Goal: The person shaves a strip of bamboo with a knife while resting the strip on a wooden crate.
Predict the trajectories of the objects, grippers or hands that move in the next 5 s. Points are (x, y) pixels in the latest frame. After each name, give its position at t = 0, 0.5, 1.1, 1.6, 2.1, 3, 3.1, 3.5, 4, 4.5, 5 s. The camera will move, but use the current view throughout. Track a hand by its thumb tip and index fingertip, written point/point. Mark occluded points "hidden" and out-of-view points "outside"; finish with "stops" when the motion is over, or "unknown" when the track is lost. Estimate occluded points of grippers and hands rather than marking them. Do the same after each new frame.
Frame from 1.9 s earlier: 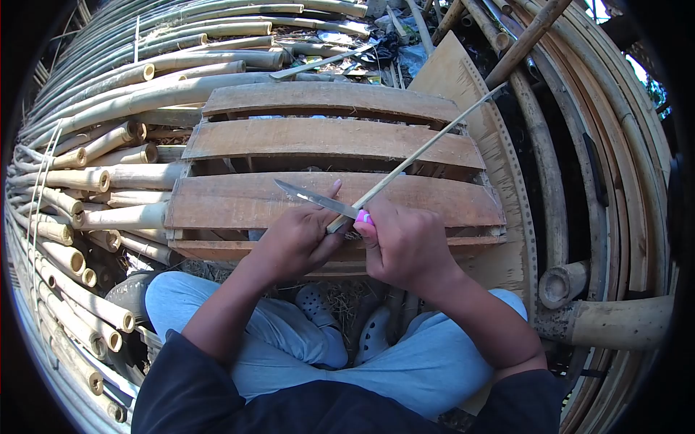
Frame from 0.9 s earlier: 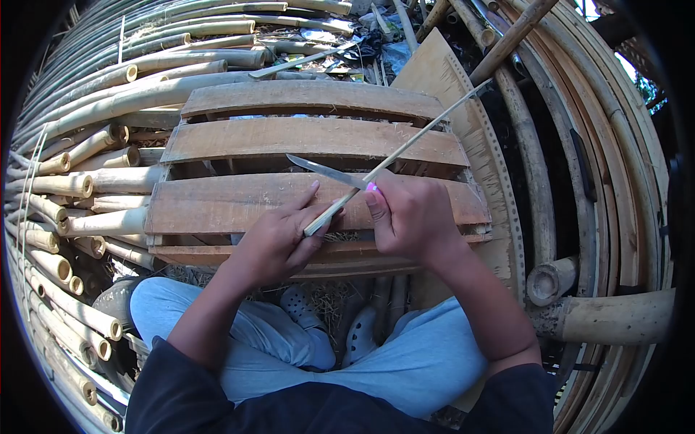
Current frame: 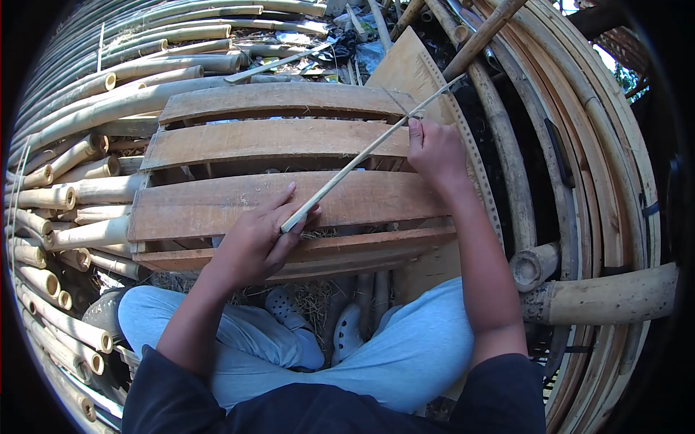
long flat bamboo strip: (369, 150) (368, 148) (370, 145) (375, 147) (373, 146) (371, 143) (369, 144) (344, 137) (323, 158) (290, 172) (282, 161)
knife with pink handle: (408, 115) (392, 123) (397, 122) (441, 115) (447, 116) (448, 120) (455, 120) (467, 115) (387, 121) (323, 154) (337, 154)
left hand: (302, 226)/(315, 209) (300, 222)/(312, 207) (300, 218)/(315, 204) (299, 222)/(314, 204) (297, 222)/(311, 207) (296, 216)/(310, 205) (296, 215)/(310, 204) (235, 213)/(255, 185) (178, 275)/(204, 248) (273, 254)/(287, 206) (245, 204)/(253, 172)
right hand: (413, 120)/(419, 137) (401, 128)/(410, 142) (418, 121)/(423, 133) (441, 123)/(446, 133) (434, 126)/(442, 132) (448, 124)/(451, 137) (454, 124)/(457, 137) (462, 124)/(469, 130) (382, 129)/(386, 108) (335, 154)/(343, 154) (346, 156)/(343, 150)

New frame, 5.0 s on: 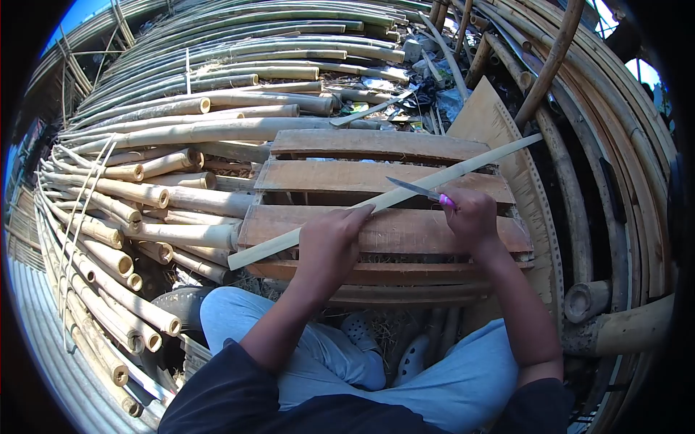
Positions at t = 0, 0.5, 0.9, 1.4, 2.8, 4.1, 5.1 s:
long flat bamboo strip: (391, 197) (399, 193) (401, 192) (406, 190) stops
knife with pink handle: (432, 195) (493, 167) (498, 169) (547, 167) (496, 175) (489, 200) (502, 204)
left hand: (357, 228)/(368, 204) (364, 214)/(366, 196) (364, 215)/(365, 198) (364, 214)/(366, 196) (365, 213)/(366, 198) (365, 213)/(367, 196) (368, 218)/(369, 206)
right hand: (439, 198)/(437, 193) (482, 171)/(489, 175) (495, 172)/(501, 174) (537, 168)/(542, 176) (487, 190)/(490, 198) (494, 203)/(499, 201) (503, 212)/(504, 206)

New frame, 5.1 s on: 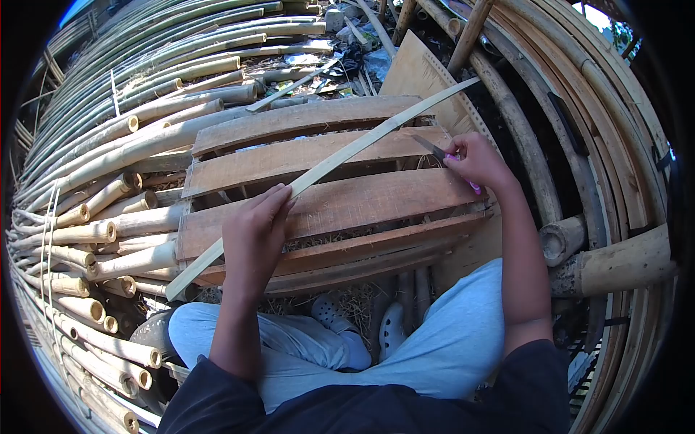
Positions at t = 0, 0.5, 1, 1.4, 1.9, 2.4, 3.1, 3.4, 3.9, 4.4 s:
long flat bamboo strip: (326, 166) (328, 166) (327, 168) (328, 166) (323, 168) (343, 177) (375, 173) (387, 175) (398, 173) (383, 151)
knife with pink handle: (443, 155) (448, 154) (457, 136) (467, 110) (439, 121) (378, 166) (436, 124) (441, 124) (447, 120) (396, 153)
left hand: (289, 202)/(288, 189) (291, 204)/(288, 191) (293, 206)/(290, 194) (277, 214)/(277, 193) (262, 216)/(266, 203) (316, 236)/(326, 208) (253, 280)/(240, 240) (303, 314)/(306, 246) (323, 281)/(325, 267) (314, 221)/(329, 212)
right hand: (446, 163)/(446, 157) (452, 162)/(453, 155) (460, 137)/(460, 128) (469, 113)/(469, 116) (438, 126)/(442, 118) (382, 161)/(370, 146) (438, 127)/(429, 115) (444, 126)/(435, 114) (449, 125)/(442, 111) (399, 164)/(406, 161)

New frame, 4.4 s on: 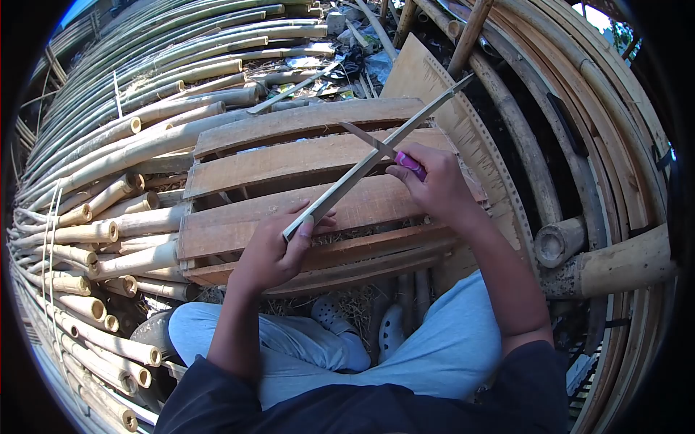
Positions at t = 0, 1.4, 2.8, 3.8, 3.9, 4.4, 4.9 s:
long flat bamboo strip: (380, 152) (389, 158) (388, 164) (389, 161) (392, 164) (386, 162) (383, 159)
knife with pink handle: (393, 154) (351, 194) (378, 183) (396, 162) (424, 131) (421, 135) (417, 127)
left hand: (311, 221)/(327, 213) (325, 239)/(332, 216) (328, 244)/(333, 231) (324, 245)/(329, 230) (327, 248)/(332, 233) (323, 243)/(327, 228) (318, 240)/(322, 225)
right hand: (396, 165)/(403, 162) (364, 193)/(377, 195) (400, 167)/(407, 179) (404, 147)/(412, 159) (431, 125)/(436, 139) (427, 127)/(431, 137) (428, 120)/(437, 129)

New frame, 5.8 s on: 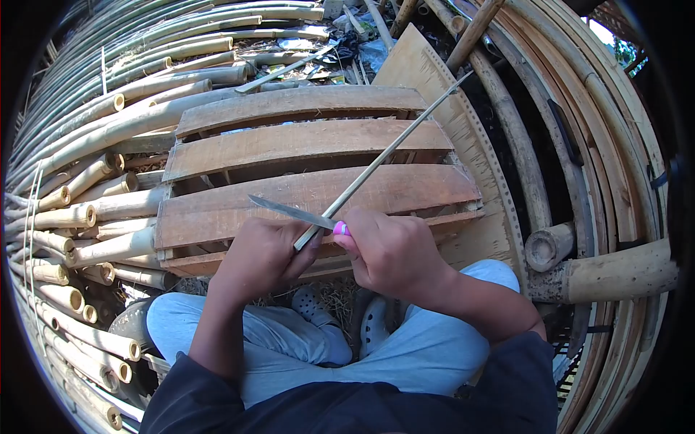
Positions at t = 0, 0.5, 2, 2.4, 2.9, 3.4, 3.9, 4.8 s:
long flat bamboo strip: (384, 154) (387, 158) (384, 160) (386, 160) (384, 157) (381, 156) (375, 154) (366, 147)
knife with pink handle: (326, 224) (327, 218) (349, 197) (360, 183) (345, 196) (350, 191) (373, 150) (373, 137)
left hand: (317, 240)/(315, 224) (318, 246)/(313, 236) (315, 242)/(316, 231) (319, 241)/(319, 229) (317, 236)/(319, 225) (319, 238)/(316, 230) (309, 227)/(314, 229) (300, 212)/(315, 216)
right hand: (343, 233)/(354, 232) (335, 228)/(357, 226) (359, 203)/(376, 201) (380, 183)/(394, 184) (362, 206)/(375, 206) (361, 202)/(376, 201) (377, 163)/(393, 165) (373, 157)/(388, 162)

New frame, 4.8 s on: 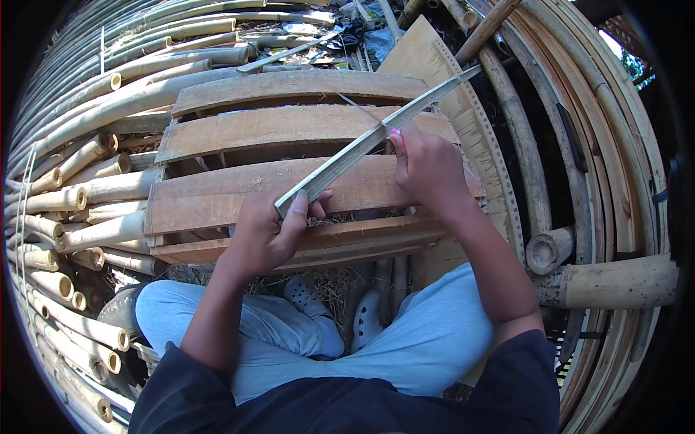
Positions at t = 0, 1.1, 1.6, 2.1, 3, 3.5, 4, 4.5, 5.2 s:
long flat bamboo strip: (378, 135) (378, 133) (380, 134) (383, 129) (385, 129) (382, 128) (382, 129) (391, 123) (382, 128)
knife with pink handle: (383, 125) (323, 183) (332, 174) (351, 148) (357, 146) (362, 142) (360, 157) (366, 157) (403, 116)
left hand: (303, 200)/(319, 205) (309, 198)/(323, 201) (312, 199)/(321, 203) (309, 196)/(327, 192) (312, 197)/(330, 190) (311, 195)/(329, 186) (312, 197)/(328, 192) (317, 202)/(328, 199) (325, 200)/(327, 204)
right hand: (383, 146)/(397, 153) (329, 189)/(356, 188) (331, 200)/(355, 194) (351, 171)/(375, 174) (367, 154)/(380, 156) (369, 152)/(388, 153) (377, 150)/(395, 152) (383, 156)/(397, 157) (411, 122)/(419, 136)

